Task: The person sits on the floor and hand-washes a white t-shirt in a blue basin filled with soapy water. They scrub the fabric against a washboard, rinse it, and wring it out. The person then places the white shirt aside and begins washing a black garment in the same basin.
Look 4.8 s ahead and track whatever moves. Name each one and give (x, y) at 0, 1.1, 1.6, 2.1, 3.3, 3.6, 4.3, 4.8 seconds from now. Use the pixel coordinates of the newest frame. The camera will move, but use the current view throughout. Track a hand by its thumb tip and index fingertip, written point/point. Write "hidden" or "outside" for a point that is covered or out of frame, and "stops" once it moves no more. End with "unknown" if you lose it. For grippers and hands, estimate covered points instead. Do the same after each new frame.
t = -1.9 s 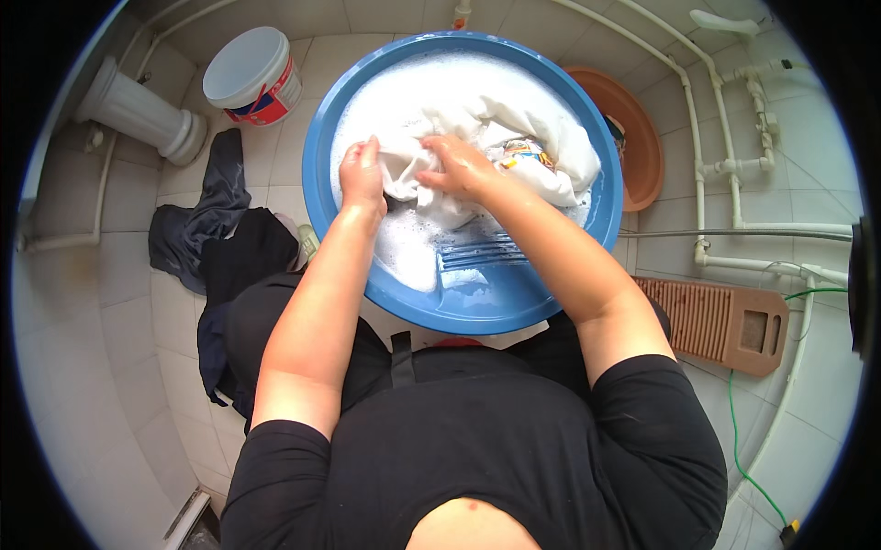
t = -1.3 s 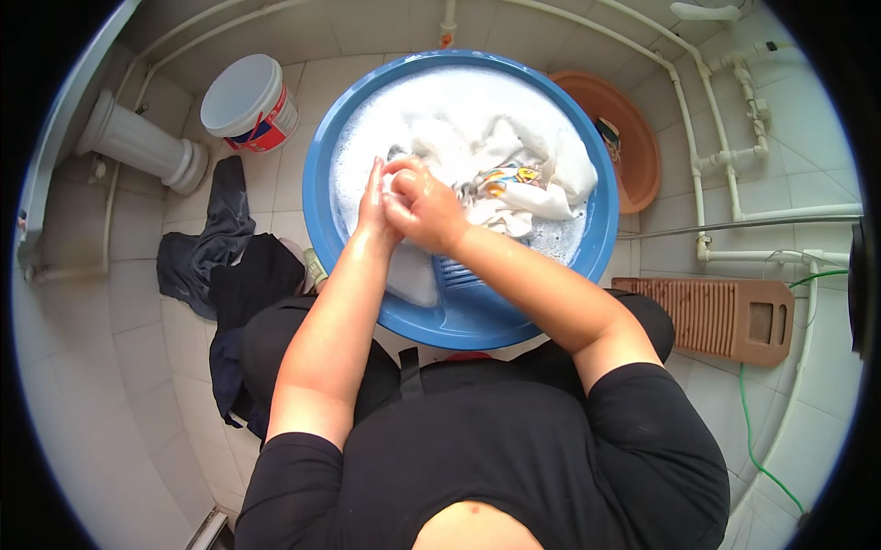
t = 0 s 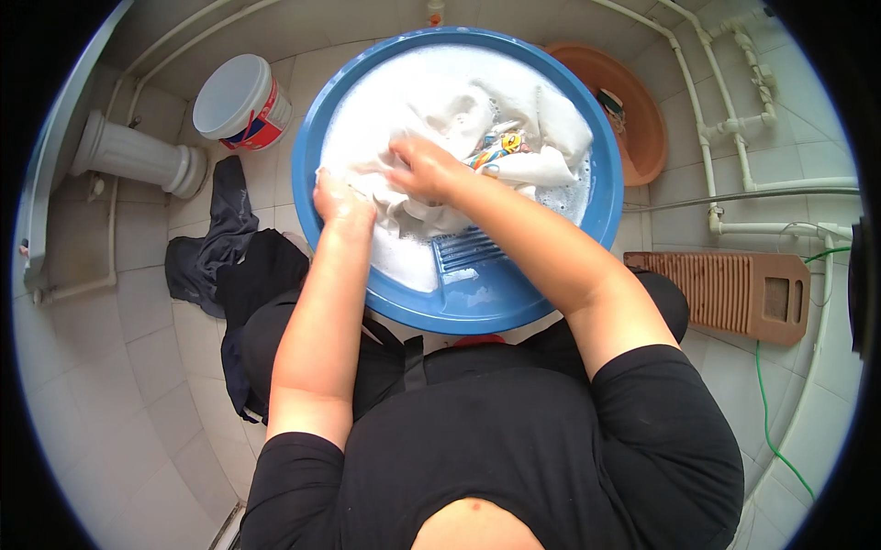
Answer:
white t-shirt with colorful print: (461, 158) (485, 158) (472, 160) (459, 164) (443, 191) (448, 184) (460, 139) (476, 189)
left hand: (325, 166)/(346, 151) (416, 166)/(431, 168) (393, 147)/(419, 142) (434, 191)/(429, 166) (477, 239)/(466, 227) (474, 289)/(461, 260) (338, 132)/(330, 110) (396, 175)/(385, 161)
right hand: (385, 166)/(398, 159) (419, 178)/(428, 193) (450, 125)/(457, 141) (519, 165)/(520, 150) (424, 163)/(419, 156) (404, 193)/(393, 176) (663, 49)/(648, 43) (551, 201)/(558, 163)

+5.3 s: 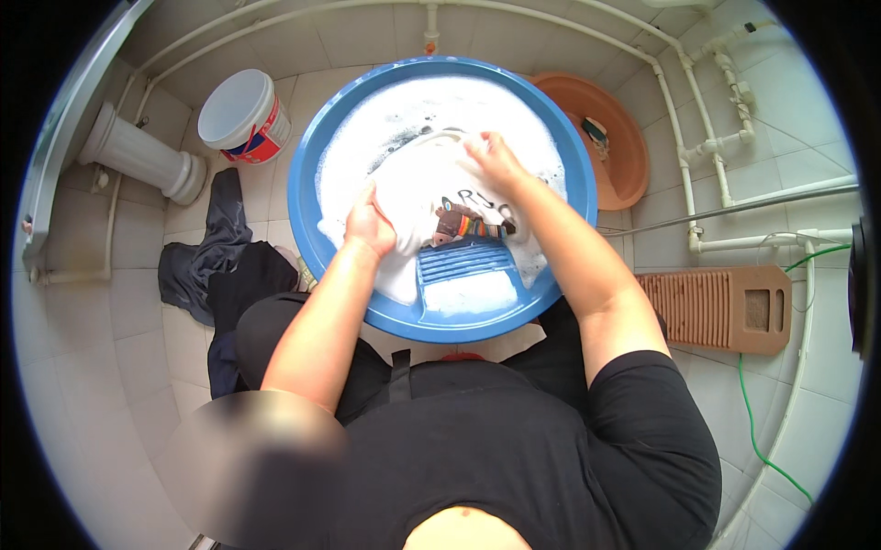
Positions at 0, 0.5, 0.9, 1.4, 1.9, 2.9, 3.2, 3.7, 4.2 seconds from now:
white t-shirt with colorful print: (443, 192) (448, 198) (457, 190) (473, 195) (456, 209) (462, 197) (458, 204) (416, 185) (452, 188)
left hand: (374, 177)/(399, 170) (420, 177)/(420, 175) (401, 188)/(431, 188) (415, 192)/(437, 191) (435, 185)/(451, 183) (409, 184)/(433, 191) (453, 238)/(433, 216) (348, 180)/(364, 175) (347, 173)/(361, 167)
right hand: (464, 146)/(480, 137) (451, 160)/(460, 156) (383, 232)/(394, 227) (418, 199)/(422, 205) (463, 160)/(464, 167) (411, 198)/(421, 206) (473, 139)/(474, 154) (388, 154)/(403, 148) (363, 202)/(369, 191)

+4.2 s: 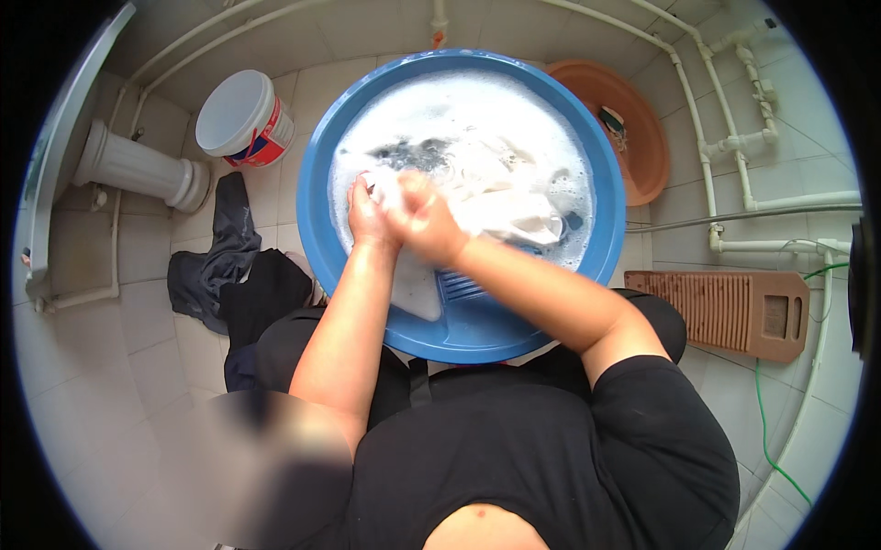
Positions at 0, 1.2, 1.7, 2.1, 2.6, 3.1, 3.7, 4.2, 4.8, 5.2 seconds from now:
white t-shirt with colorful print: (475, 195) (461, 189) (485, 186) (493, 196) (484, 204) (442, 202) (489, 198) (488, 200) (453, 199) (484, 196)
left hand: (361, 179)/(375, 172) (366, 180)/(391, 176) (381, 179)/(391, 167) (415, 179)/(435, 184) (405, 190)/(431, 185) (361, 180)/(387, 176) (411, 189)/(435, 190) (424, 203)/(447, 205) (384, 190)/(418, 183) (402, 179)/(430, 168)
right hand: (381, 216)/(387, 203) (428, 156)/(437, 164) (425, 164)/(427, 170) (417, 185)/(420, 196) (385, 227)/(395, 226) (438, 176)/(452, 172) (417, 200)/(429, 207) (426, 198)/(431, 209) (462, 167)/(485, 158) (396, 236)/(406, 226)

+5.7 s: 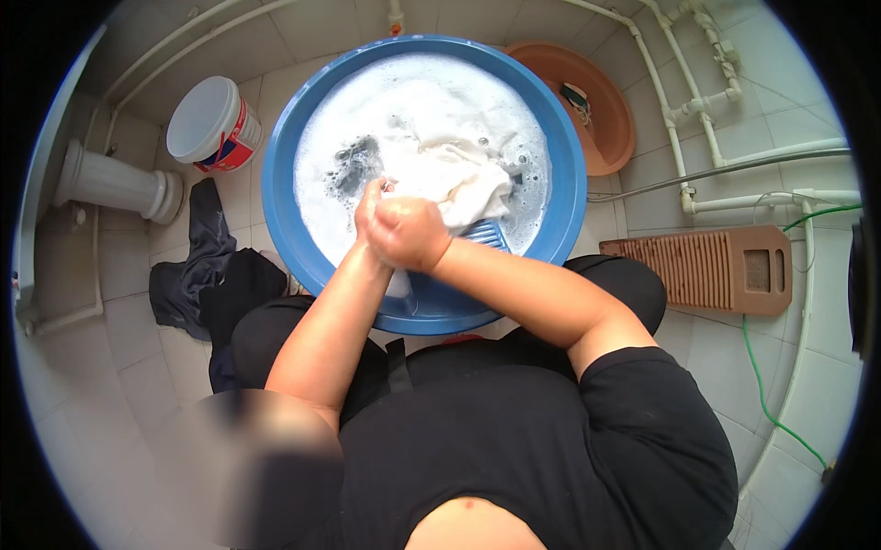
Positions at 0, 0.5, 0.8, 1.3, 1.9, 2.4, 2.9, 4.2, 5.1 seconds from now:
white t-shirt with colorful print: (440, 181) (434, 196) (453, 185) (445, 193) (438, 188) (445, 161) (424, 164) (416, 154) (415, 182)
left hand: (380, 181)/(406, 173) (405, 176)/(432, 180) (394, 177)/(392, 160) (378, 186)/(387, 174) (394, 220)/(388, 208) (324, 159)/(335, 153) (413, 224)/(407, 199) (399, 210)/(392, 192) (399, 281)/(390, 283)
right hand: (369, 217)/(388, 224) (439, 150)/(442, 163) (544, 114)/(524, 128) (523, 146)/(519, 143) (493, 198)/(498, 187) (565, 94)/(554, 88) (491, 183)/(506, 176) (473, 175)/(463, 154) (510, 177)/(509, 176)

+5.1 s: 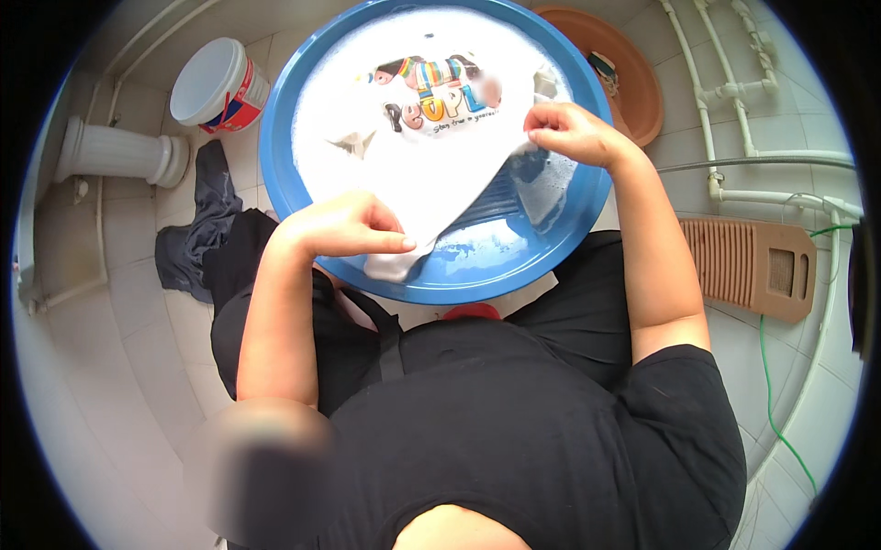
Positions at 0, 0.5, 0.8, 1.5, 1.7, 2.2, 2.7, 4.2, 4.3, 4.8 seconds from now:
white t-shirt with colorful print: (427, 137) (435, 145) (443, 121) (422, 137) (444, 144) (455, 146) (446, 155) (451, 143) (445, 145) (457, 136)
left hand: (403, 245)/(394, 247) (396, 196)/(385, 189) (361, 114)/(365, 111) (332, 109)/(364, 94) (377, 143)/(400, 133) (382, 129)/(401, 138) (405, 120)/(436, 124) (380, 131)/(414, 129) (390, 130)/(421, 130) (372, 135)/(403, 143)
right hand: (533, 139)/(532, 138) (516, 142)/(516, 136) (540, 60)/(527, 63) (489, 133)/(479, 108) (389, 204)/(389, 178) (371, 193)/(390, 195) (432, 93)/(433, 114) (387, 149)/(400, 153) (403, 123)/(414, 135) (371, 168)/(387, 179)

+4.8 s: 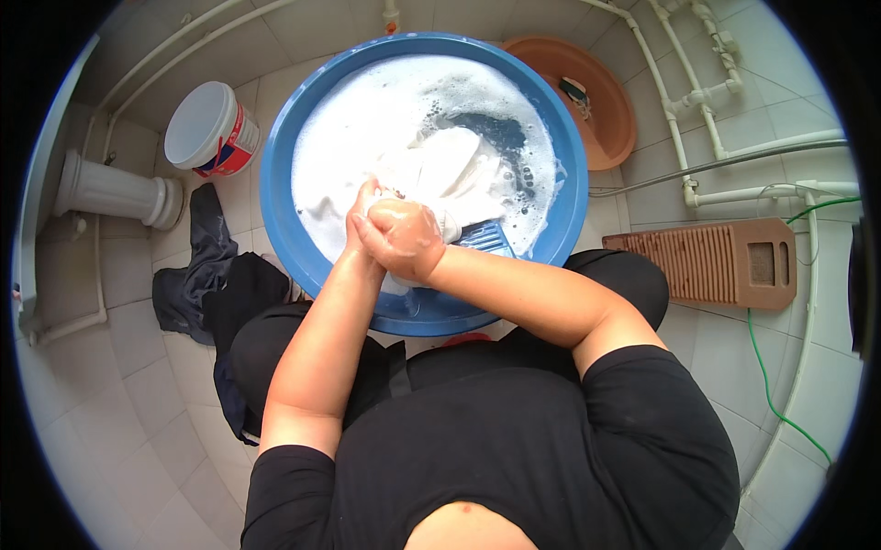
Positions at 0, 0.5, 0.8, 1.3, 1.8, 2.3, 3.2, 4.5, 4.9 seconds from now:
white t-shirt with colorful print: (440, 179) (414, 184) (405, 188) (409, 187) (402, 176) (429, 178) (382, 191) (393, 177) (368, 193)
left hand: (363, 181)/(392, 188) (345, 172)/(371, 160) (343, 170)/(376, 159) (366, 172)/(389, 170) (352, 167)/(380, 153) (369, 173)/(398, 170) (305, 190)/(338, 171) (360, 181)/(384, 181) (314, 188)/(350, 166)
right hand: (365, 214)/(380, 223) (512, 122)/(496, 123) (484, 109)/(458, 114) (508, 120)/(492, 122) (403, 138)/(398, 137) (363, 232)/(379, 219) (340, 141)/(352, 152) (362, 199)/(367, 190) (355, 146)/(374, 137)

